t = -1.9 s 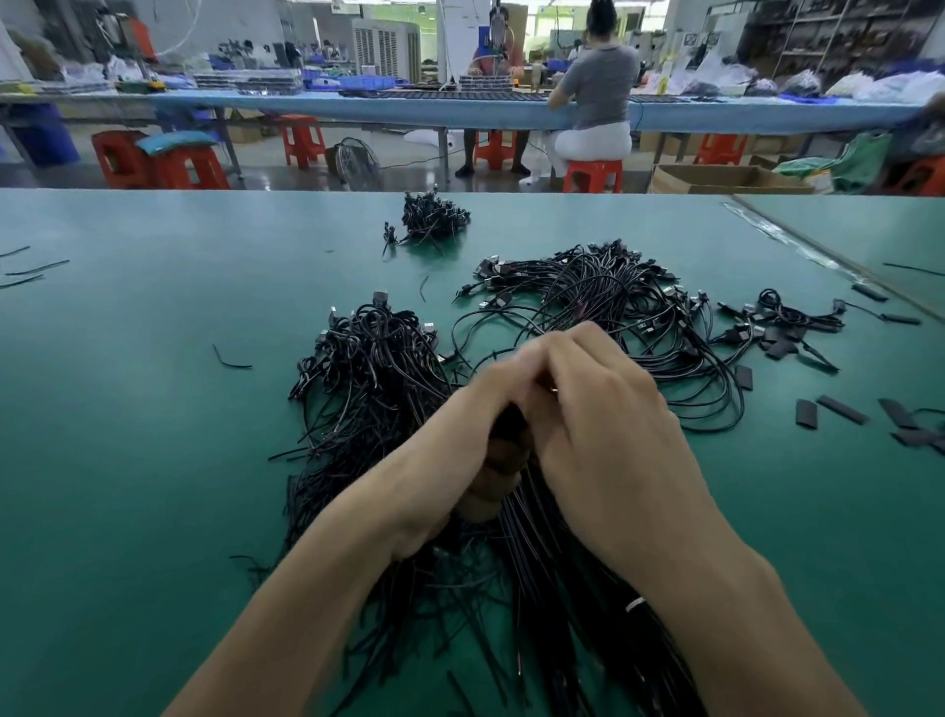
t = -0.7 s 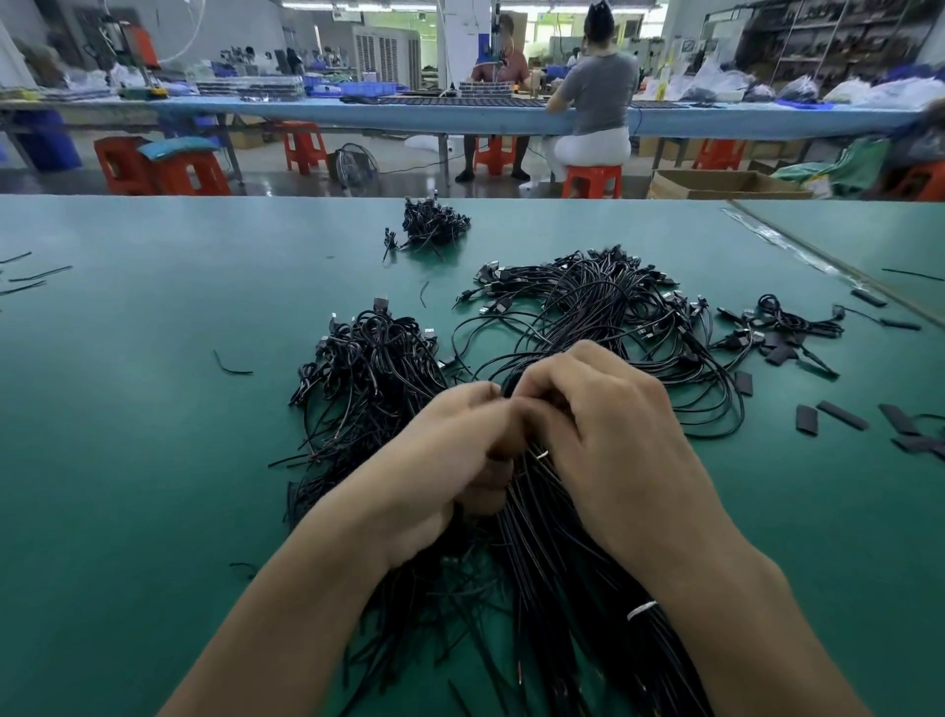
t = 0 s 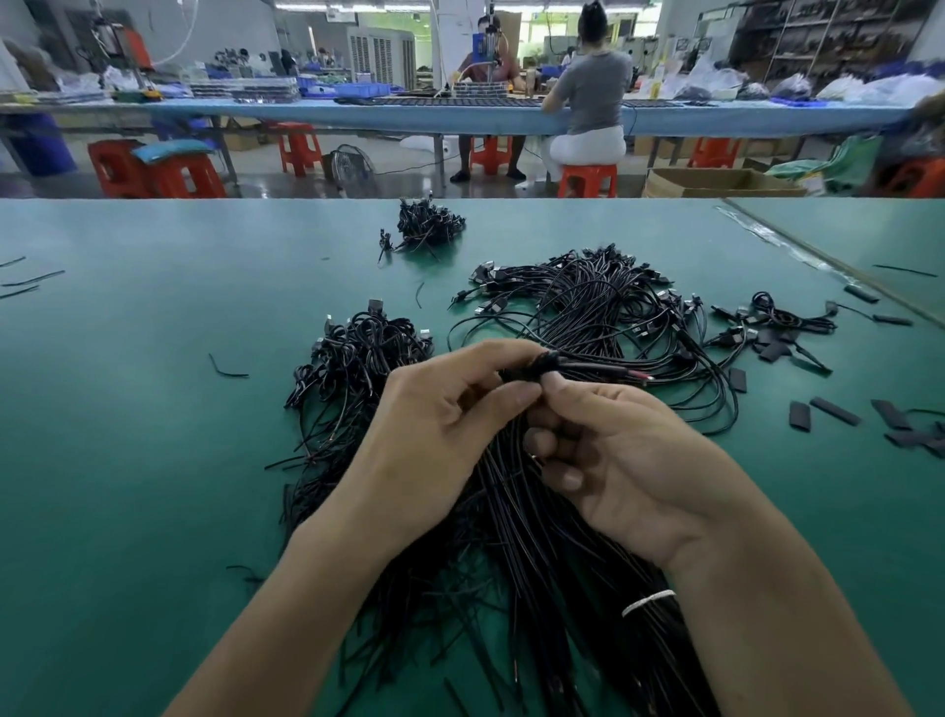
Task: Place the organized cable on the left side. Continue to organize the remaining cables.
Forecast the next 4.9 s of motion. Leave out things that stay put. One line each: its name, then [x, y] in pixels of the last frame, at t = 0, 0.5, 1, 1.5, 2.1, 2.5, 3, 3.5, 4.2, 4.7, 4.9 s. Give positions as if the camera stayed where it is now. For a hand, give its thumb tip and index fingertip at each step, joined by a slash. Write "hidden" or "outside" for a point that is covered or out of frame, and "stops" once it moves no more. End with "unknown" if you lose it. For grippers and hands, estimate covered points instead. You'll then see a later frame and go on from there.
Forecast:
black USB cable: [537, 367] [530, 365] [511, 394] [516, 396] [519, 393] [508, 422] [510, 359] [514, 390] [521, 388] [461, 361] [372, 302]
left hand: [536, 387]/[561, 355] [545, 407]/[515, 330] [512, 402]/[513, 383] [503, 385]/[531, 348] [515, 408]/[538, 349] [544, 390]/[503, 346] [541, 403]/[528, 392] [510, 385]/[536, 360] [511, 408]/[540, 352] [448, 355]/[461, 335] [363, 330]/[386, 305]
right hand: [535, 383]/[534, 401] [535, 377]/[530, 413] [523, 394]/[526, 415] [535, 385]/[540, 406] [531, 380]/[519, 402] [522, 368]/[520, 383] [512, 371]/[519, 381] [525, 368]/[511, 393] [522, 388]/[520, 423] [534, 377]/[525, 403] [522, 455]/[530, 444]

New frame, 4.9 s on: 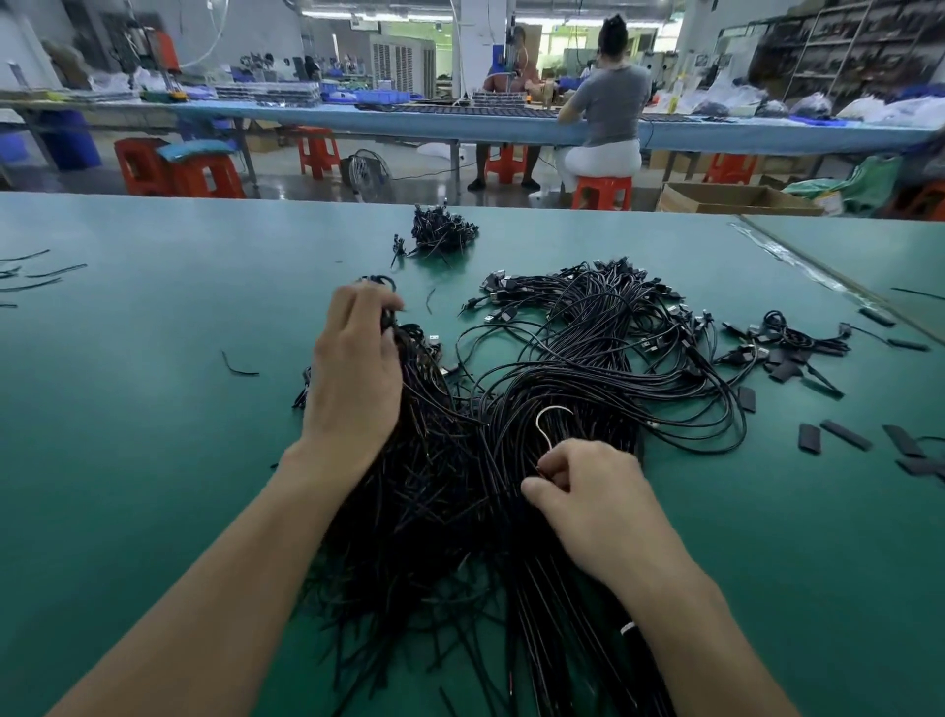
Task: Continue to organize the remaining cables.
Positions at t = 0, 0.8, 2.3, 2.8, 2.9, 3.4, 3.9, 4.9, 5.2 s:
black USB cable: hidden hidden [456, 398] [470, 377] [441, 382] [488, 435] [506, 435] [521, 429] [527, 404]
left hand: [374, 335]/[397, 311] [427, 355]/[454, 351] [313, 286]/[357, 323] unknown
right hand: [526, 466]/[535, 455] [499, 464]/[511, 451] [514, 418]/[508, 436] [677, 408]/[668, 418] [693, 424]/[686, 434] [594, 424]/[592, 441] [516, 408]/[484, 489] [522, 410]/[530, 427] [556, 376]/[547, 442]

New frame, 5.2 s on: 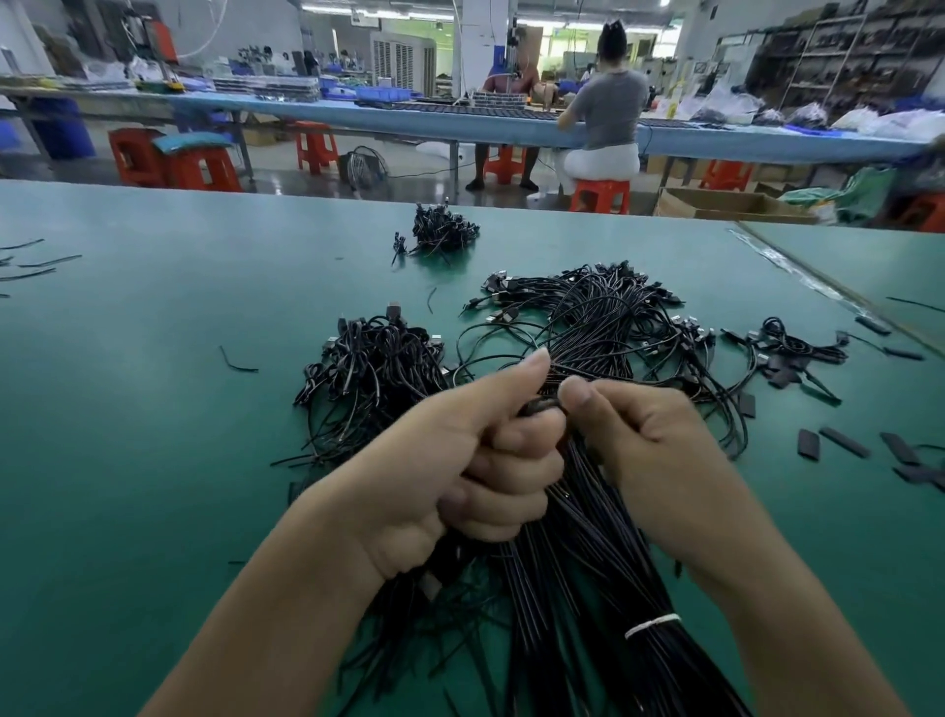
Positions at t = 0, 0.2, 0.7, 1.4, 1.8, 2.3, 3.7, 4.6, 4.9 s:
black USB cable: [542, 407] [457, 404] [519, 424] [512, 466] [487, 488] [520, 476] [553, 386] [506, 371] [484, 372]
left hand: [551, 347]/[509, 438] [462, 285]/[512, 325] [548, 369]/[537, 461] [536, 388]/[554, 480] [551, 401]/[500, 474] [545, 366]/[594, 450] [573, 381]/[572, 442] [485, 324]/[542, 380] [468, 322]/[543, 338]
right hand: [571, 379]/[560, 445] [499, 424]/[496, 473] [560, 382]/[565, 402] [522, 442]/[532, 447] [532, 432]/[551, 438] [525, 395]/[541, 409] [553, 389]/[538, 383] [503, 407]/[522, 396] [504, 409]/[516, 399]

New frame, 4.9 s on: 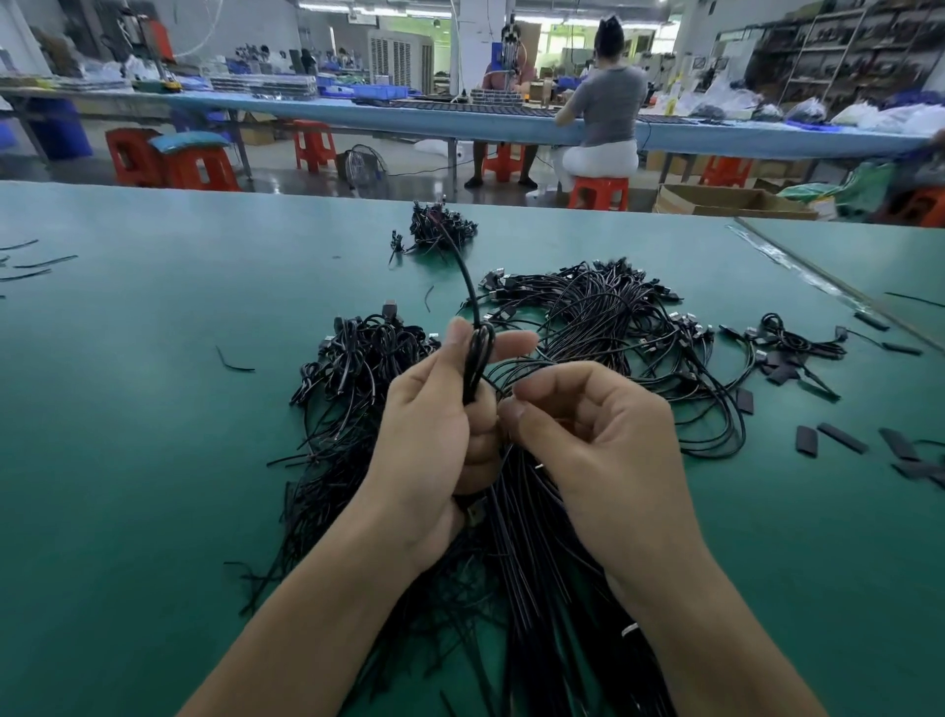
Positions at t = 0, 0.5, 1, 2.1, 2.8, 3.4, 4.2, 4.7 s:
black USB cable: [477, 370] [518, 386] [517, 413] [509, 460] [536, 496] [517, 444] [549, 413] [551, 390]
left hand: [461, 320]/[536, 335] [504, 337]/[559, 353] [499, 353]/[520, 427] [516, 441]/[516, 504] [570, 520]/[561, 569] [542, 426]/[541, 431] [551, 379]/[558, 407] [544, 426]/[530, 369]
right hand: [497, 407]/[509, 397] [517, 399]/[540, 380] [523, 431]/[529, 427] [525, 426]/[507, 437] [530, 490]/[515, 471] [546, 411]/[539, 413] [556, 397]/[587, 390] [544, 410]/[577, 404]

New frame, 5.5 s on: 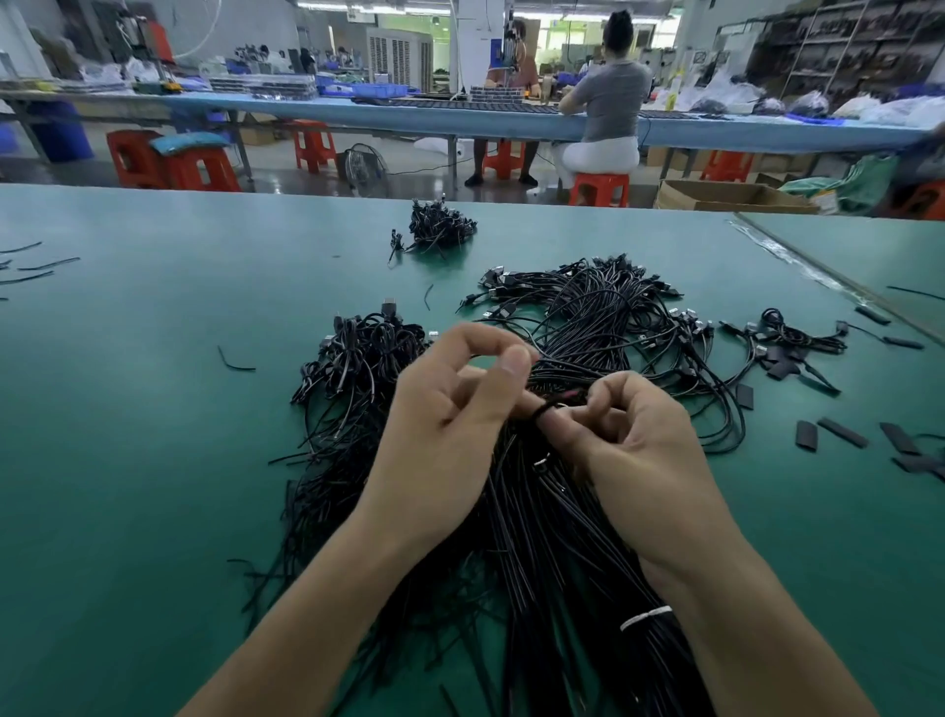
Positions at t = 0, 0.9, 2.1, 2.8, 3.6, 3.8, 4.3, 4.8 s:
black USB cable: [529, 418] [548, 392] [565, 402] [555, 402] [437, 326] [380, 311] hidden hidden
left hand: [522, 350]/[535, 362] [572, 430]/[517, 424] [561, 405]/[531, 362] [562, 386]/[553, 430] [452, 345]/[434, 340] [406, 320]/[376, 322] [399, 320]/[396, 311] [521, 343]/[516, 297]
right hand: [537, 418]/[585, 414] [561, 401]/[585, 422] [574, 385]/[616, 415] [570, 385]/[628, 413] [539, 425]/[533, 433] [495, 480]/[492, 463] [479, 404]/[478, 387] [308, 485]/[249, 485]

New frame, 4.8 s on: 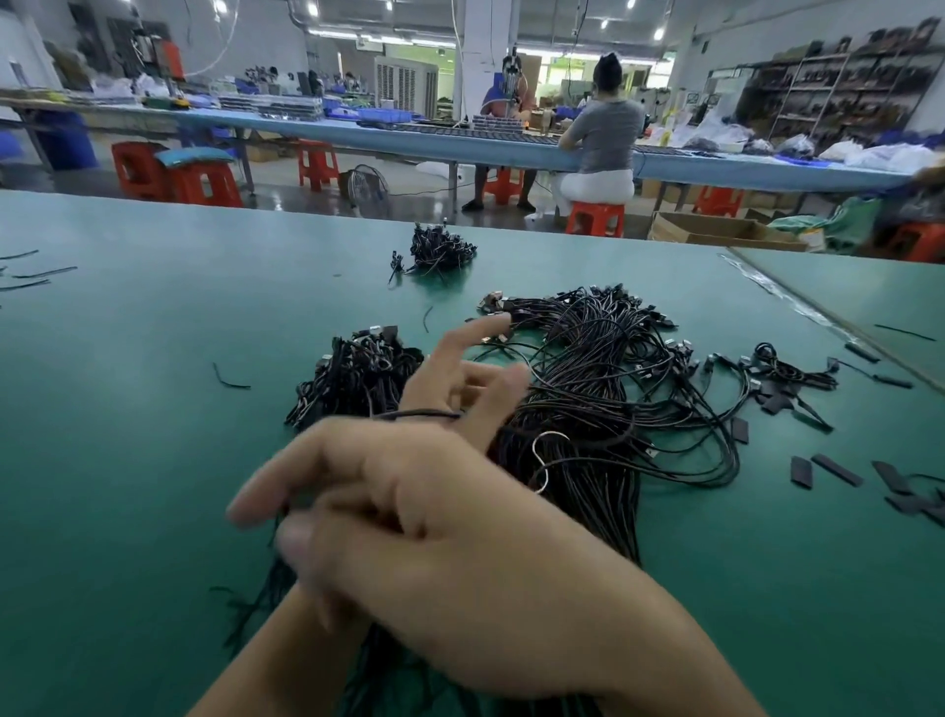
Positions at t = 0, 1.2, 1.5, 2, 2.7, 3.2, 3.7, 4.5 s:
black USB cable: [436, 414] [544, 378] [563, 401] [470, 457] [458, 418] [542, 464] [461, 429] [483, 497]
left hand: [521, 374]/[517, 328] [516, 386]/[481, 416] [550, 380]/[521, 490] [462, 363]/[511, 388] [436, 322]/[505, 329] [562, 404]/[582, 492] [444, 338]/[489, 340] [544, 415]/[497, 493]
right hand: [302, 521]/[241, 520] [617, 349]/[589, 403] [608, 364]/[578, 407] [491, 456]/[489, 496] [484, 465]/[479, 500] [567, 398]/[566, 415] [492, 461]/[497, 504] [539, 461]/[541, 461]

